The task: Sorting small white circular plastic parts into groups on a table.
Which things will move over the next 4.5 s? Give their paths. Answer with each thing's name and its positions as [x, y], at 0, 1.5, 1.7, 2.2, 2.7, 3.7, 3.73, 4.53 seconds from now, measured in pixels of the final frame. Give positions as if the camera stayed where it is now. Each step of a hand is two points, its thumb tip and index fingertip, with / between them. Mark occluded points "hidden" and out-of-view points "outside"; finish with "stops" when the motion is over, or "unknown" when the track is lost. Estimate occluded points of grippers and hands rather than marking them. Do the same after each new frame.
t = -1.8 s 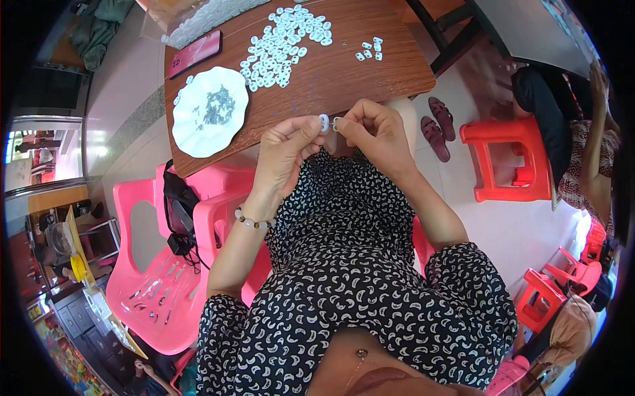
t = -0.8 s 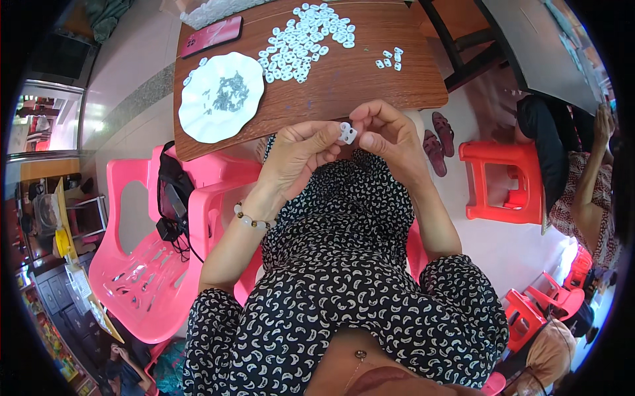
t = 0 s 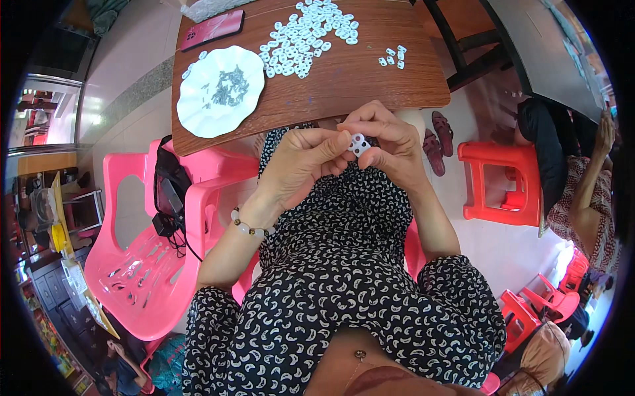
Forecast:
white oval plastic shell: [356, 143] [366, 150] [366, 145] [358, 126] [361, 115] [364, 93] [366, 87] hidden
left hand: [339, 135]/[350, 144] [348, 148]/[357, 153] [352, 144]/[361, 150] [342, 120]/[356, 133] [349, 107]/[358, 121] [336, 93]/[343, 113] [332, 93]/[339, 111] [320, 94]/[322, 112]
right hand: [366, 166]/[344, 126] [358, 171]/[340, 139] [353, 163]/[344, 133] [362, 138]/[340, 109] [362, 127]/[348, 100] [358, 102]/[353, 85] [361, 93]/[355, 78] outside

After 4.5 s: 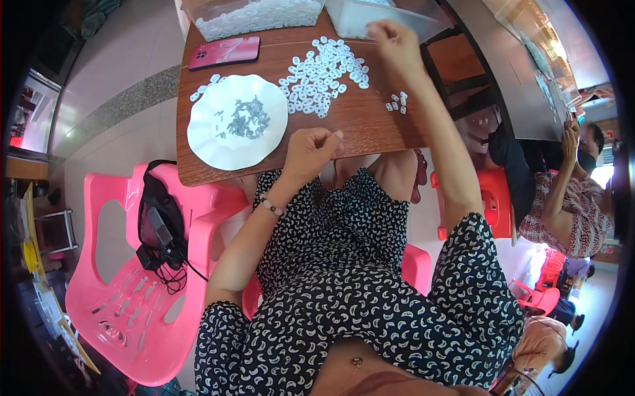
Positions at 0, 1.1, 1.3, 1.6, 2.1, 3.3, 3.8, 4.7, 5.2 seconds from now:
small white two-hole plastic insert: hidden [355, 97] [362, 111] [376, 136] [369, 149] hidden [361, 164] [361, 170] [359, 171]
left hand: [341, 134]/[340, 150] [341, 134]/[339, 149] [343, 134]/[340, 150] [320, 132]/[322, 135] [221, 117]/[215, 118] [351, 168]/[347, 178] [351, 161]/[353, 167] [352, 169]/[349, 173] [353, 171]/[348, 175]
right hand: [372, 29]/[371, 29] [358, 94]/[356, 93] [364, 111]/[360, 108] [374, 136]/[371, 134] [363, 151]/[362, 150] [355, 171]/[357, 166] [362, 168]/[360, 155] [366, 169]/[363, 172] [363, 171]/[361, 174]

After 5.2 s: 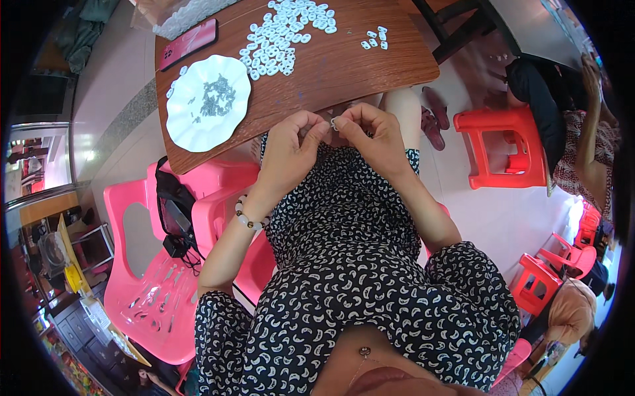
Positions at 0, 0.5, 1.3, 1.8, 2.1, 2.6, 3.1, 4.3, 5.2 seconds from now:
small white two-hole plastic insert: [334, 124] [334, 125] [332, 125] [334, 125] [337, 123] [335, 124] [334, 125] [344, 115] hidden
left hand: [326, 125]/[325, 130] [326, 125]/[325, 131] [325, 129]/[325, 134] [326, 125]/[328, 133] [324, 125]/[327, 133] [326, 126]/[328, 133] [327, 127]/[329, 133] [330, 116]/[335, 126] [322, 107]/[328, 117]
right hand: [338, 122]/[340, 127] [337, 124]/[340, 127] [335, 127]/[337, 128] [337, 125]/[338, 127] [340, 122]/[341, 125] [339, 124]/[340, 127] [337, 127]/[341, 128] [349, 115]/[349, 119] [342, 121]/[339, 111]

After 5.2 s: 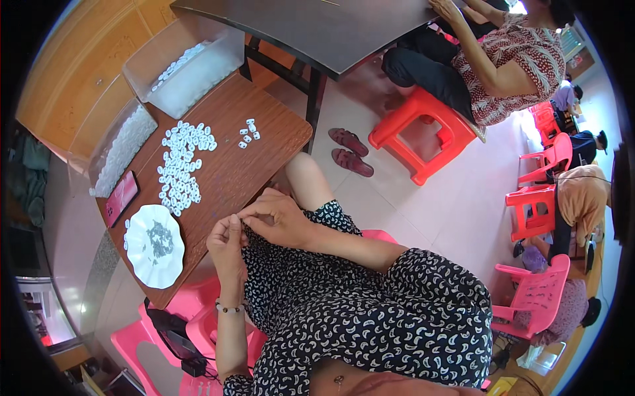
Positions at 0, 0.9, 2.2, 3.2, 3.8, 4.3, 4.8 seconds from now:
left hand: [232, 216]/[242, 220] [233, 220]/[240, 220] [243, 220]/[250, 222] [246, 226]/[250, 230] stops
right hand: [249, 221]/[243, 215] [251, 221]/[245, 215] [253, 215]/[259, 220] stops

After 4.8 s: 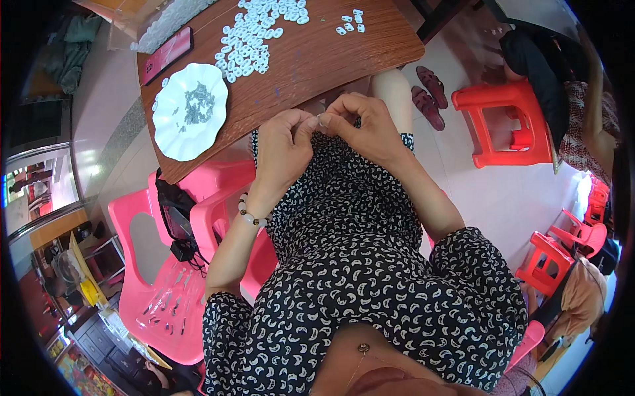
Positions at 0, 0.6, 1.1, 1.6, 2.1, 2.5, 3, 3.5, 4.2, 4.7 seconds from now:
small white two-hole plastic insert: [321, 120] [322, 112] [321, 114] [320, 115] [319, 117] [321, 108] [322, 109] [322, 111] [320, 109] [325, 104]
left hand: [312, 121]/[312, 123] [312, 111]/[317, 120] [312, 112]/[318, 123] [312, 111]/[313, 121] [311, 111]/[311, 120] [306, 105]/[316, 118] [307, 106]/[321, 116] [314, 107]/[316, 116] [306, 106]/[315, 115] [304, 101]/[312, 112]
right hand: [326, 118]/[333, 120] [327, 112]/[331, 117] [326, 114]/[331, 118] [325, 114]/[329, 119] [323, 116]/[328, 121] [325, 108]/[325, 114] [325, 108]/[327, 114] [326, 109]/[330, 113] [325, 108]/[328, 114] [327, 102]/[332, 107]

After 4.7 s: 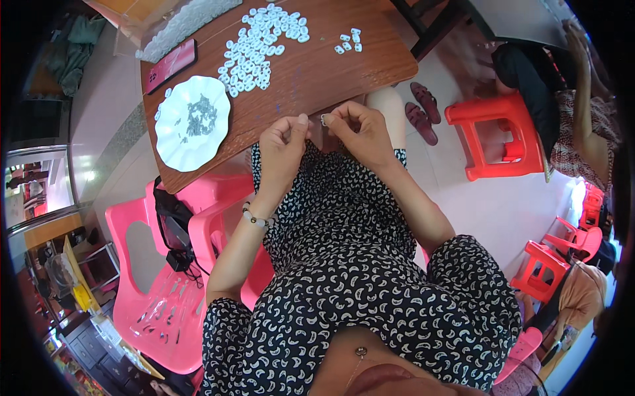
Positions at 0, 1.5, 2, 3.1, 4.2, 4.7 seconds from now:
small white two-hole plastic insert: hidden hidden hidden [287, 68] [315, 112] [308, 125]
left hand: [304, 117]/[312, 128] [292, 137]/[300, 150] [281, 143]/[294, 151] [276, 130]/[286, 137] [297, 119]/[308, 125] [298, 118]/[310, 121]
right hand: [327, 118]/[331, 123] [305, 146]/[304, 140] [298, 148]/[296, 142] [291, 65]/[288, 61] [320, 111]/[315, 112] [316, 129]/[316, 121]

